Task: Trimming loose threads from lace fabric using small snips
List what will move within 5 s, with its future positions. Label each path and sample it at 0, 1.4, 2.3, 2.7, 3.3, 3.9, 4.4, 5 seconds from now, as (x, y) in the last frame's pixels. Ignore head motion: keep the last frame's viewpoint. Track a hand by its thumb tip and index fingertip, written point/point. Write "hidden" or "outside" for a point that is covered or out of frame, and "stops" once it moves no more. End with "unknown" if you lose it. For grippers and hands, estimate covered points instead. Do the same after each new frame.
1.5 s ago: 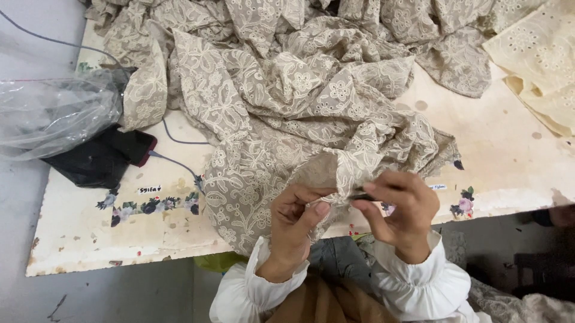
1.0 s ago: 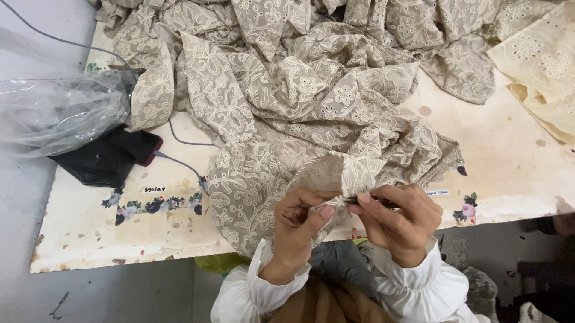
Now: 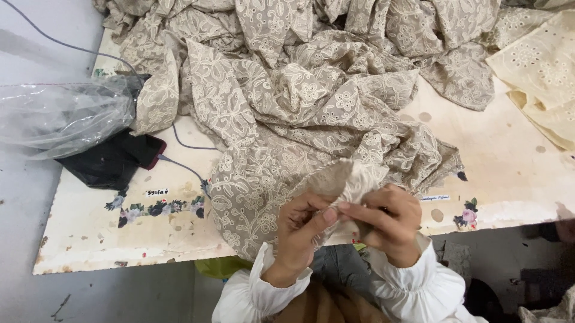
small dark thread snips: (377, 214) (380, 240) (409, 256) (401, 260) (408, 215) (420, 220) (421, 215) (413, 201)
left hand: (333, 211)/(331, 209) (332, 217)/(343, 204) (329, 215)/(313, 240) (331, 217)/(331, 234) (333, 217)/(319, 243) (270, 184)/(274, 186) (282, 185)/(274, 189) (283, 192)/(297, 190)
right hand: (353, 224)/(359, 212) (369, 204)/(372, 205) (371, 242)/(365, 247) (361, 245)/(360, 225) (381, 207)/(396, 199) (412, 191)/(417, 204) (409, 188)/(416, 197) (404, 196)/(398, 205)

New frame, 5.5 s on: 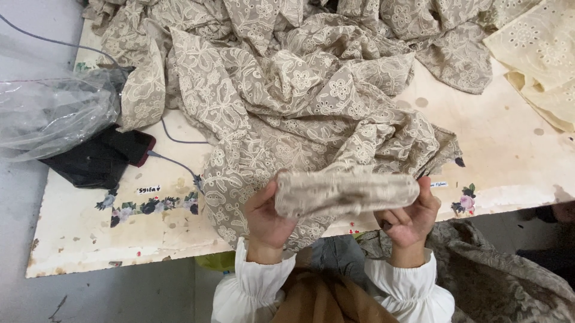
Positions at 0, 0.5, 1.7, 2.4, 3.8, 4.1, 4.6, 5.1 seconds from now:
small dark thread snips: (392, 218) (408, 215) (460, 113) (362, 210) (379, 170) (354, 213) (332, 210) (330, 212)
beige floral lace garment: (322, 161) (322, 160) (316, 161) (310, 160) (307, 165) (316, 164) stops
left hand: (274, 187)/(284, 172) (257, 196)/(274, 169) (293, 229)/(289, 211) (283, 194)/(287, 208) (283, 199)/(280, 229) (297, 200)/(298, 219) (298, 206)/(293, 231) (301, 206)/(292, 232)
right hand: (424, 179)/(411, 196) (433, 191)/(410, 183) (421, 105)/(432, 95) (331, 205)/(326, 189) (354, 158)/(363, 132) (324, 201)/(322, 197) (323, 218)/(322, 201) (320, 216)/(325, 206)

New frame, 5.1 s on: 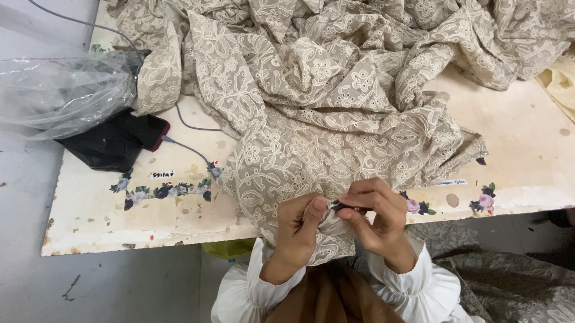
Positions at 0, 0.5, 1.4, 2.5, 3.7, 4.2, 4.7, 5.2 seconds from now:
small dark thread snips: (350, 207) (367, 203) (372, 213) (364, 212) (360, 210) (359, 212) (378, 213) (388, 221)
left hand: (321, 200)/(310, 225) (333, 208)/(336, 207) (277, 185)/(260, 176) (311, 187)/(297, 213) (312, 191)/(292, 228) (312, 191)/(294, 227) (313, 193)/(297, 225) (310, 201)/(295, 191)
right hand: (340, 210)/(344, 201) (334, 200)/(336, 195) (348, 182)/(348, 185) (346, 201)/(344, 191) (349, 215)/(358, 198) (350, 219)/(355, 204) (359, 225)/(363, 212) (363, 202)/(369, 192)

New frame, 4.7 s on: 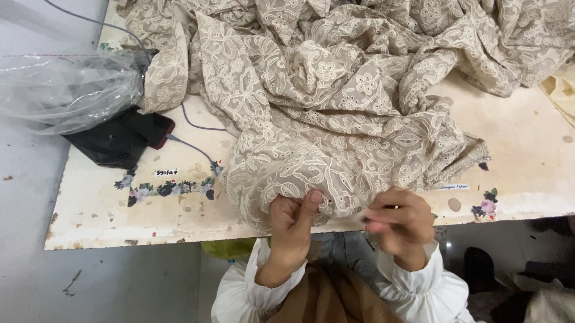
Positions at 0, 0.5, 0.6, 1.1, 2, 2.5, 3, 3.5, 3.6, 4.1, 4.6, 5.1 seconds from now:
small dark thread snips: (382, 214) (391, 221) (386, 227) (366, 228) (399, 198) (409, 191) (397, 193) (408, 177) (414, 180) (401, 167) (410, 170) (418, 172)
left hand: (318, 192)/(301, 223) (315, 200)/(300, 190) (318, 201)/(294, 184) (328, 208)/(312, 195) (321, 191)/(323, 196) (281, 193)/(280, 189) (283, 201)/(294, 198) (312, 192)/(312, 181) (307, 196)/(307, 183) (326, 199)/(335, 206) (327, 189)/(322, 191) (321, 191)/(329, 196)
right hand: (362, 225)/(366, 212) (367, 202)/(373, 193) (358, 208)/(370, 199) (346, 210)/(348, 199) (367, 196)/(366, 192) (369, 186)/(368, 182) (371, 192)/(374, 197) (399, 168)/(381, 180) (410, 167)/(395, 185) (402, 153)/(382, 168) (421, 163)/(397, 161) (419, 162)/(389, 152)

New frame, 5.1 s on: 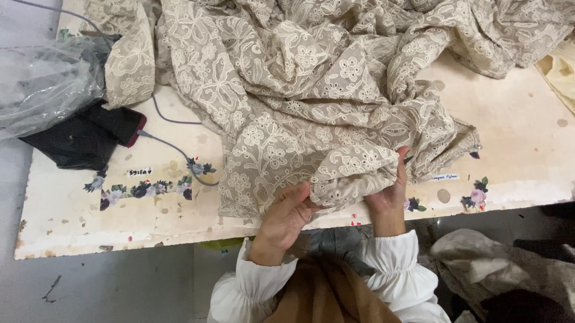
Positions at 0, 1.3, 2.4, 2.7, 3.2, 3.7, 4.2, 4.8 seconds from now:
small dark thread snips: (406, 162) (522, 116) (436, 100) (441, 87) (404, 60) (377, 49) (398, 50) (456, 79)
beige floral lace garment: (327, 149) (303, 128) (275, 117) (264, 111) (258, 106) (263, 103) (267, 98) (256, 99)
left hand: (303, 187)/(312, 193) (220, 89)/(218, 90) (320, 65)/(335, 83) (298, 52)/(328, 64) (318, 69)/(298, 70) (314, 57)/(326, 73) (341, 58)/(336, 85) (315, 66)/(313, 91)
right hand: (407, 152)/(375, 142) (478, 99)/(491, 88) (399, 71)/(410, 62) (388, 65)/(382, 65) (347, 42)/(351, 66) (328, 53)/(331, 67) (342, 42)/(350, 45) (390, 52)/(388, 82)

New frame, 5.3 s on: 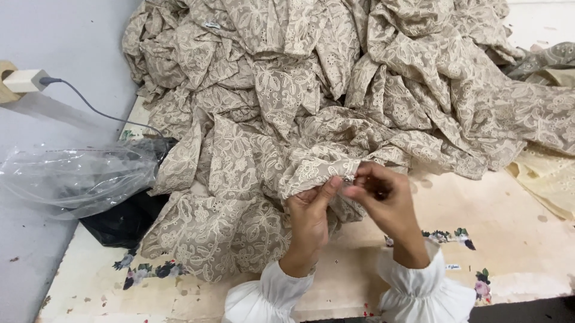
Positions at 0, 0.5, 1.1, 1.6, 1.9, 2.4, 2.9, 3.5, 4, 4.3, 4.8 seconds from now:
small dark thread snips: (376, 189) (373, 181) (362, 188) (371, 187) (420, 168) (406, 185) (397, 190) (449, 164) (374, 215) (371, 210) (356, 228)
beige floral lace garment: (289, 199) (287, 200) (286, 200) (287, 198) (291, 195) (300, 199) (300, 198) (304, 193) (301, 199) (294, 197) (296, 198)
left hand: (336, 177)/(342, 191) (326, 176)/(326, 185) (329, 177)/(330, 178) (333, 174)/(343, 172) (270, 163)/(278, 177) (335, 190)/(337, 217) (326, 181)/(330, 206) (316, 180)/(317, 202) (311, 187)/(323, 172) (294, 181)/(297, 175) (327, 207)/(336, 198)
right hand: (350, 181)/(354, 184) (360, 186)/(362, 170) (345, 186)/(347, 176) (352, 175)/(365, 158) (398, 146)/(411, 141) (373, 171)/(377, 170) (375, 171)/(380, 164) (432, 164)/(428, 142) (357, 192)/(349, 190) (351, 194)/(352, 194) (337, 195)/(335, 193)

